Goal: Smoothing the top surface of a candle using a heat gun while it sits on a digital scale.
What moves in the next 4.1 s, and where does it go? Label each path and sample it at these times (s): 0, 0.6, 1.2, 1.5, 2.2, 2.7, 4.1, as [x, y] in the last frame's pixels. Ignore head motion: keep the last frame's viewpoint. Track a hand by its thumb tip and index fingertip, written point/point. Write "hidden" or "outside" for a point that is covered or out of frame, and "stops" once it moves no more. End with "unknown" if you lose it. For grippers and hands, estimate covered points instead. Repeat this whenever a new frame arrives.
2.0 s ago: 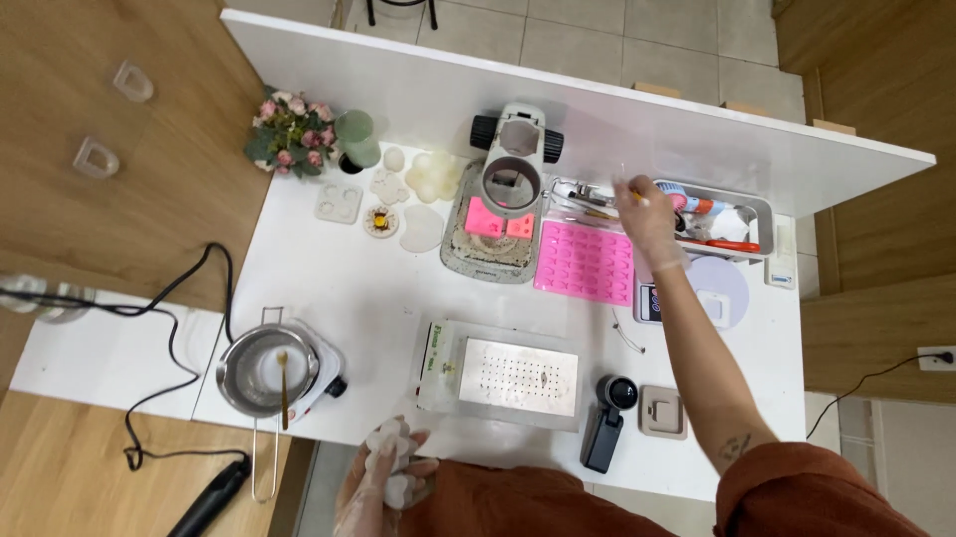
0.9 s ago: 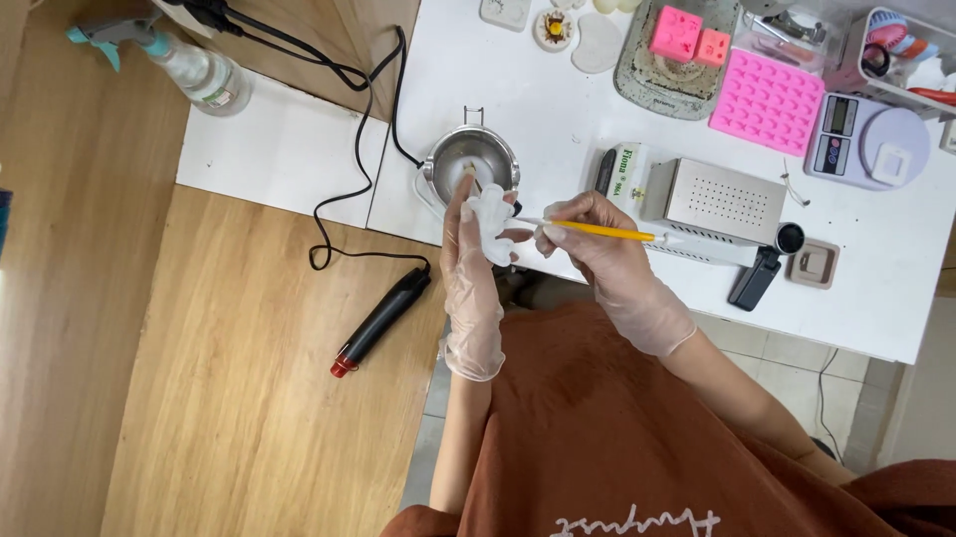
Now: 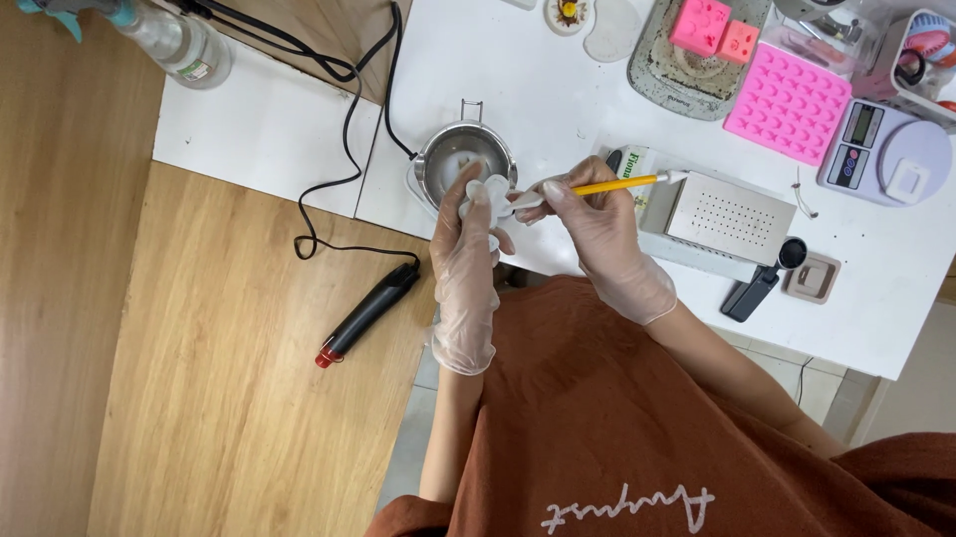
white cloud-shaped wax piece: [490, 209] [486, 202] [472, 207] [467, 207] [464, 209] [462, 206] [473, 198]
yellow sculpting tool with white tips: [596, 188] [587, 182] [555, 182] [549, 182] [544, 179] [543, 185] [565, 146]
left hand: [482, 189]/[483, 162] [479, 190]/[474, 165] [463, 197]/[456, 178] [459, 197]/[452, 184] [456, 200]/[450, 186] [454, 203]/[443, 184] [480, 213]/[457, 170]
right hand: [553, 183]/[563, 189] [540, 177]/[553, 182] [514, 175]/[527, 184] [508, 172]/[520, 183] [506, 168]/[515, 180] [505, 180]/[514, 190] [548, 133]/[526, 157]

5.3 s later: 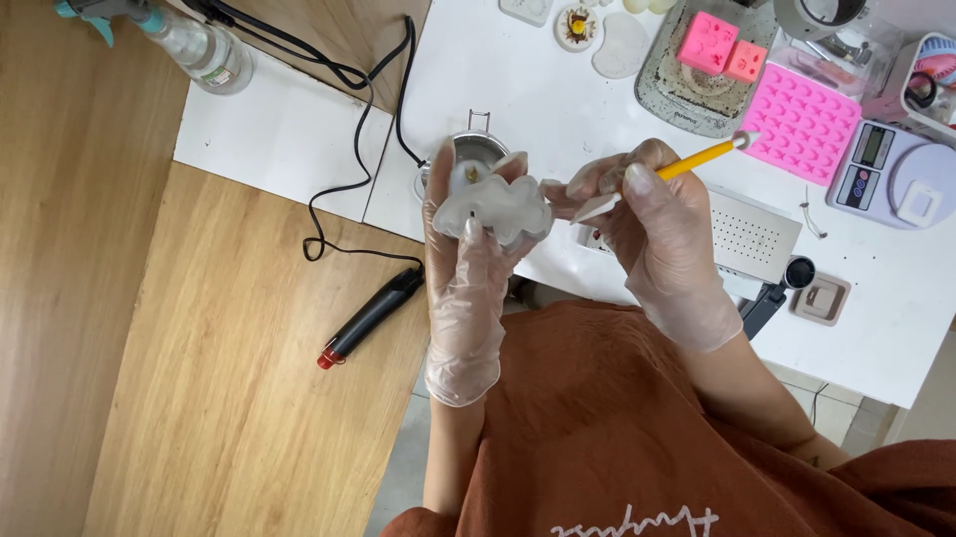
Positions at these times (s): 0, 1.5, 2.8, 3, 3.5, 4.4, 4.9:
white cloud-shaped wax piece: [494, 209] [684, 168] [629, 257] [571, 269] [498, 260] [513, 227] [513, 210]
yellow sculpting tool with white tips: [668, 172] [864, 158] [776, 306] [720, 302] [634, 278] [653, 241] [651, 239]
left hand: [477, 221]/[451, 149] [641, 112]/[683, 57] [562, 240]/[590, 118] [490, 268]/[521, 144] [421, 263]/[440, 158] [439, 232]/[450, 139] [446, 206]/[457, 128]
right hand: [637, 167]/[624, 187] [813, 151]/[808, 161] [703, 274]/[721, 275] [640, 278]/[663, 273] [574, 263]/[589, 252] [598, 222]/[610, 218] [581, 223]/[596, 212]

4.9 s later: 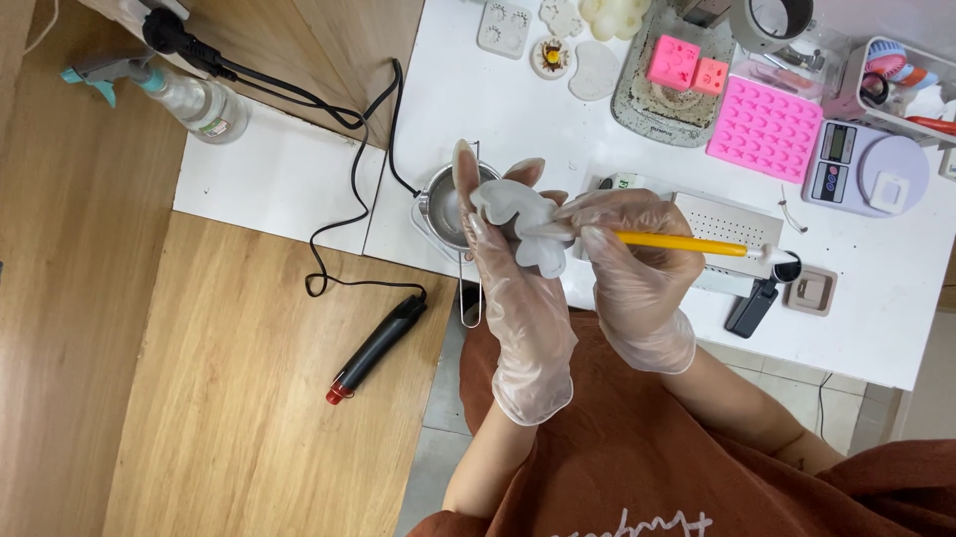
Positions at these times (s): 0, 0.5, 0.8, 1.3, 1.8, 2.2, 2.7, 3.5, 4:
white cloud-shaped wax piece: [527, 222] [537, 212] [536, 211] [529, 210] [505, 217] [494, 222] [454, 246] [438, 290] [439, 290]
yellow sculpting tool with white tips: [657, 240] [661, 227] [662, 224] [647, 221] [633, 210] [621, 222] [591, 161] [548, 202] [558, 205]
left hand: [468, 222]/[466, 151] [471, 209]/[470, 144] [474, 207]/[468, 142] [469, 210]/[463, 148] [459, 216]/[447, 160] [471, 219]/[454, 164] [423, 236]/[412, 200] [416, 274]/[429, 254] [412, 277]/[426, 256]
right hand: [590, 231]/[603, 220] [596, 213]/[610, 210] [603, 206]/[614, 204] [581, 206]/[594, 200] [562, 203]/[570, 198] [544, 216]/[557, 205] [542, 164]/[549, 169] [511, 203]/[524, 220] [523, 207]/[531, 218]

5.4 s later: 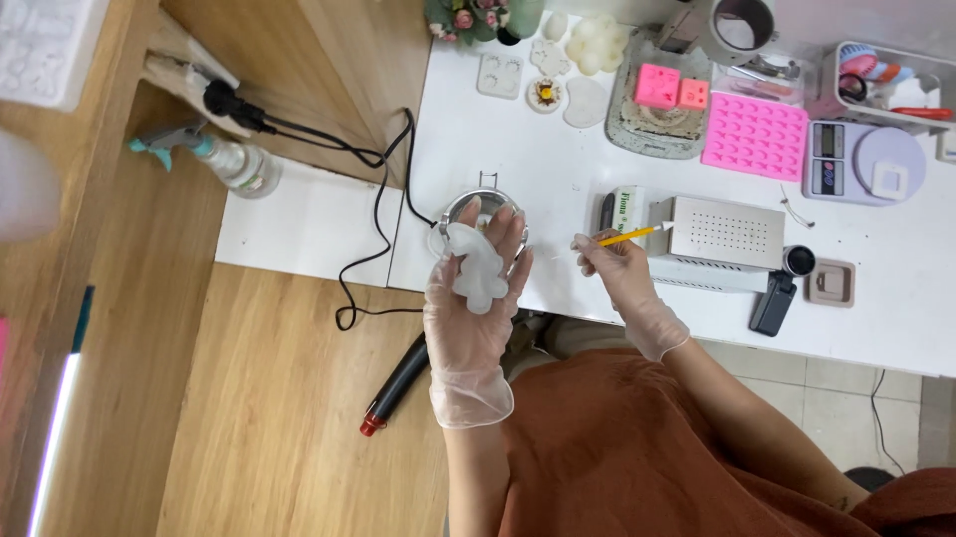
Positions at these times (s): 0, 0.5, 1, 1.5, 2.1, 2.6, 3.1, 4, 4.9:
white cloud-shaped wax piece: [478, 268] [566, 255] [678, 214] [751, 197] [882, 107] [743, 200] [649, 275] [647, 308] [761, 226]
yellow sculpting tool with white tips: [621, 237] [672, 218] [852, 82] [793, 89] [756, 75] stops
black handheld magnifier: [781, 291] [781, 291] [781, 291] [781, 291] [781, 291] [781, 291] [756, 281] [886, 220] [868, 199]
left hand: [438, 255]/[474, 208] [586, 244]/[574, 201] [701, 201]/[671, 183] [787, 193]/[732, 166] [862, 80]/[843, 66] [725, 172]/[737, 157] [626, 248]/[655, 228] [628, 285]/[654, 258] [751, 211]/[752, 193]
right hand: [581, 238]/[579, 251] [651, 211]/[638, 237] [818, 81]/[792, 117] [778, 109]/[783, 114] [763, 76]/[774, 59] [870, 220]/[871, 214] [738, 283]/[758, 291] [887, 228]/[879, 221] [899, 228]/[910, 186]

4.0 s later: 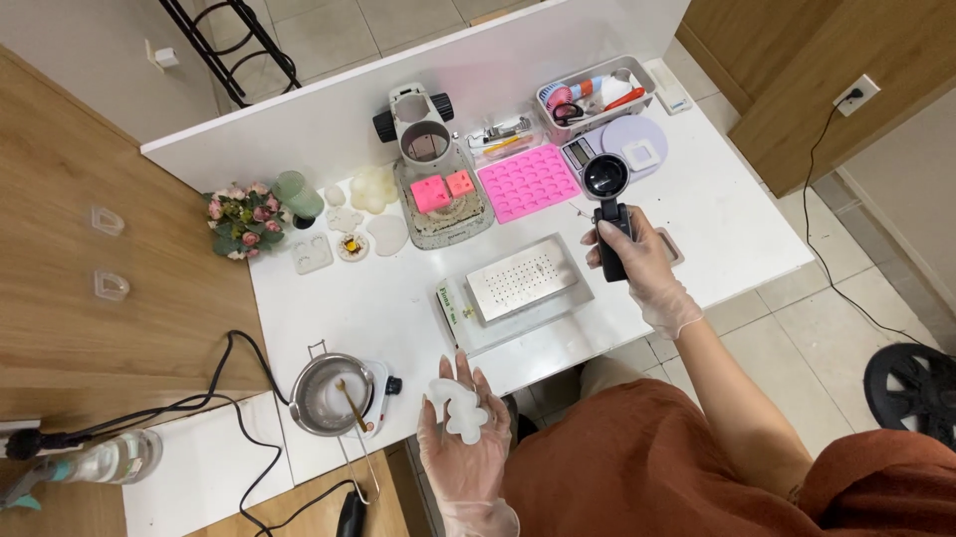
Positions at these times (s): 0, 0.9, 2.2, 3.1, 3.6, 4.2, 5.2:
white cloud-shaped wax piece: [459, 409] [537, 267] [519, 279] [522, 287] hidden hidden hidden
black handheld magnifier: [609, 213] [599, 197] [564, 260] [555, 264] [551, 272] [540, 277] [542, 272]
left hand: [425, 402]/[444, 361] [514, 265]/[516, 245] [541, 281]/[485, 265] [542, 284]/[499, 262] [537, 290]/[496, 266] [530, 294]/[495, 265] [530, 295]/[492, 264]
right hand: [602, 225]/[600, 220] [623, 213]/[605, 181] [553, 274]/[540, 258] [552, 284]/[541, 281] [552, 298]/[532, 282] stops

